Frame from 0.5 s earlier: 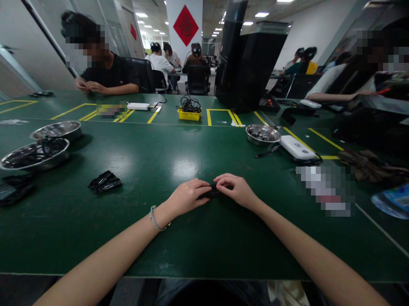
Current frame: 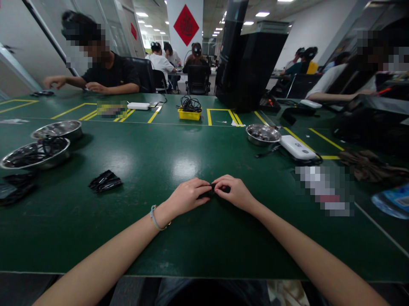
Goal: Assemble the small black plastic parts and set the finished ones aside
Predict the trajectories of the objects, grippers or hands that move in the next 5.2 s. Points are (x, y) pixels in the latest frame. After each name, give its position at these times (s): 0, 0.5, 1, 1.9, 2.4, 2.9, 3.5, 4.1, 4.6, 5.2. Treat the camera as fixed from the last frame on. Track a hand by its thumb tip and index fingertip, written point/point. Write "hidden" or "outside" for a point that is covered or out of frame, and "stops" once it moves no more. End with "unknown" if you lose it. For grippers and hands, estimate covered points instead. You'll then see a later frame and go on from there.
small black plastic part: (213, 190) (212, 190) (209, 187) (102, 198) (113, 194) stops
small black plastic part: (102, 178) (102, 178) (102, 178) (102, 178) (117, 172) (198, 174) (219, 182) (217, 179) (214, 199) (213, 199)
left hand: (208, 198)/(212, 190) (208, 197)/(212, 189) (203, 194)/(208, 186) (106, 203)/(113, 189) (115, 174)/(115, 170) (199, 194)/(199, 175) (211, 185)/(220, 175) (215, 184)/(217, 172) (212, 204)/(216, 193) (212, 206)/(217, 194)
right hand: (217, 191)/(215, 193) (217, 194)/(213, 192) (215, 193)/(209, 190) (159, 209)/(150, 201) (206, 203)/(195, 195) (224, 190)/(219, 176) (224, 190)/(220, 179) (224, 186)/(221, 178) (233, 187)/(232, 189) (220, 196)/(218, 197)

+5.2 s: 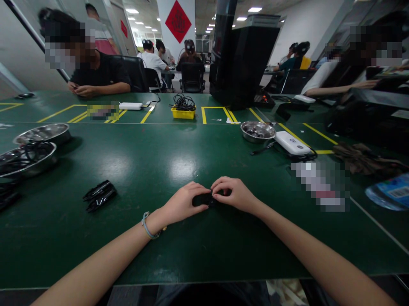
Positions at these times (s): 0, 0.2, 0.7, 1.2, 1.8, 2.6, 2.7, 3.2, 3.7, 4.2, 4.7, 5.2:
right hand: (215, 196)/(213, 198) (212, 199)/(209, 200) (212, 200)/(209, 202) (211, 200)/(209, 202) (217, 185)/(217, 185) (213, 196)/(212, 198) (212, 196)/(211, 198) (212, 198)/(211, 200) (210, 182)/(209, 184) (192, 174)/(193, 176) (217, 185)/(217, 187) (216, 197)/(214, 201)

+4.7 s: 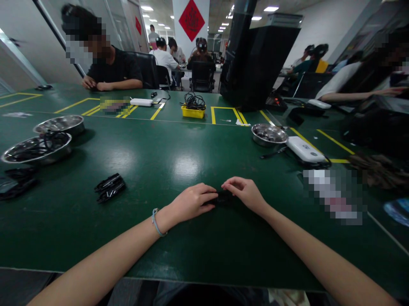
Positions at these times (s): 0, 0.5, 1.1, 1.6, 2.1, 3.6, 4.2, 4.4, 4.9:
small black plastic part: (219, 196) (220, 197) (220, 196) (242, 190) (284, 181) (296, 177) stops
small black plastic part: (108, 183) (108, 183) (108, 183) (108, 183) (108, 183) (117, 183) (203, 180) (221, 181) (214, 179)
left hand: (213, 206)/(219, 197) (214, 206)/(219, 198) (214, 205)/(219, 197) (237, 197)/(242, 191) (278, 185)/(284, 180) (129, 199)/(122, 180) (206, 199)/(206, 176) (216, 195)/(220, 176) (208, 183)/(211, 169)
right hand: (226, 187)/(225, 189) (224, 199)/(222, 202) (225, 205)/(220, 200) (248, 196)/(242, 192) (285, 185)/(281, 181) (247, 183)/(242, 182) (224, 187)/(221, 180) (221, 186)/(222, 182) (224, 185)/(224, 184)

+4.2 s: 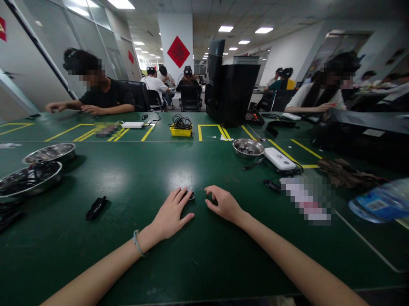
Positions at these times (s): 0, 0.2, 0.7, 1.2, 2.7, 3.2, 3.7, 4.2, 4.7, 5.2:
small black plastic part: (189, 196) (205, 196) (198, 195) (199, 194) (201, 208) (207, 212) (204, 212) stops
left hand: (193, 214)/(193, 192) (203, 210)/(205, 191) (195, 199)/(197, 185) (199, 197)/(201, 182) (203, 215)/(208, 203) (207, 222)/(211, 207) (207, 223)/(210, 209) (205, 222)/(211, 205) (204, 220)/(210, 207) (204, 221)/(212, 210)
right hand: (209, 202)/(206, 195) (207, 201)/(207, 196) (208, 199)/(208, 198) (209, 201)/(207, 199) (222, 195)/(222, 197) (215, 204)/(214, 205) (209, 212)/(208, 213) stops

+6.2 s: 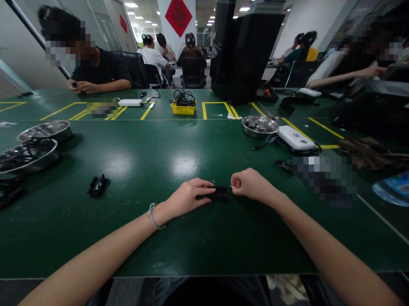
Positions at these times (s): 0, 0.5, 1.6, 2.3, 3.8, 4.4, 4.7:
small black plastic part: (215, 194) (214, 193) (215, 194) (214, 193) (213, 187) (224, 182) (253, 179)
left hand: (209, 200)/(216, 191) (209, 199)/(217, 190) (210, 203)/(218, 195) (209, 201)/(215, 193) (205, 194)/(211, 186) (219, 192)/(225, 184) (248, 187)/(255, 181)
right hand: (234, 188)/(233, 190) (216, 193)/(215, 193) (219, 179)/(218, 182) (222, 182)/(221, 183) (218, 190)/(214, 189) (228, 186)/(225, 188) (256, 183)/(253, 182)

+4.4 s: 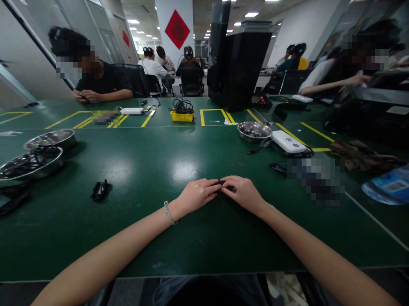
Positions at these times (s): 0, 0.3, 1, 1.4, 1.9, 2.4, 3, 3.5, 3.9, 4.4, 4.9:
small black plastic part: (100, 191) (100, 191) (100, 191) (115, 186) (199, 179) (204, 185) (202, 185) (201, 192) (207, 203) stops
small black plastic part: (221, 184) (249, 181) (273, 177) stops
left hand: (217, 194)/(222, 187) (245, 190)/(250, 183) (166, 182)/(160, 167) (129, 186)/(119, 176) (205, 196)/(209, 179) (199, 191)/(201, 174) (201, 189)/(202, 177) (205, 198)/(205, 188) (207, 209)/(210, 198) (205, 209)/(214, 197) (205, 209)/(214, 197)
right hand: (225, 188)/(223, 191) (251, 185)/(249, 184) (269, 180)/(274, 174) (243, 182)/(239, 179) (212, 186)/(208, 174) (209, 194)/(206, 182) (210, 194)/(208, 181) (236, 209)/(235, 208) (237, 199)/(236, 200) (225, 192)/(221, 191) (238, 191)/(237, 194)

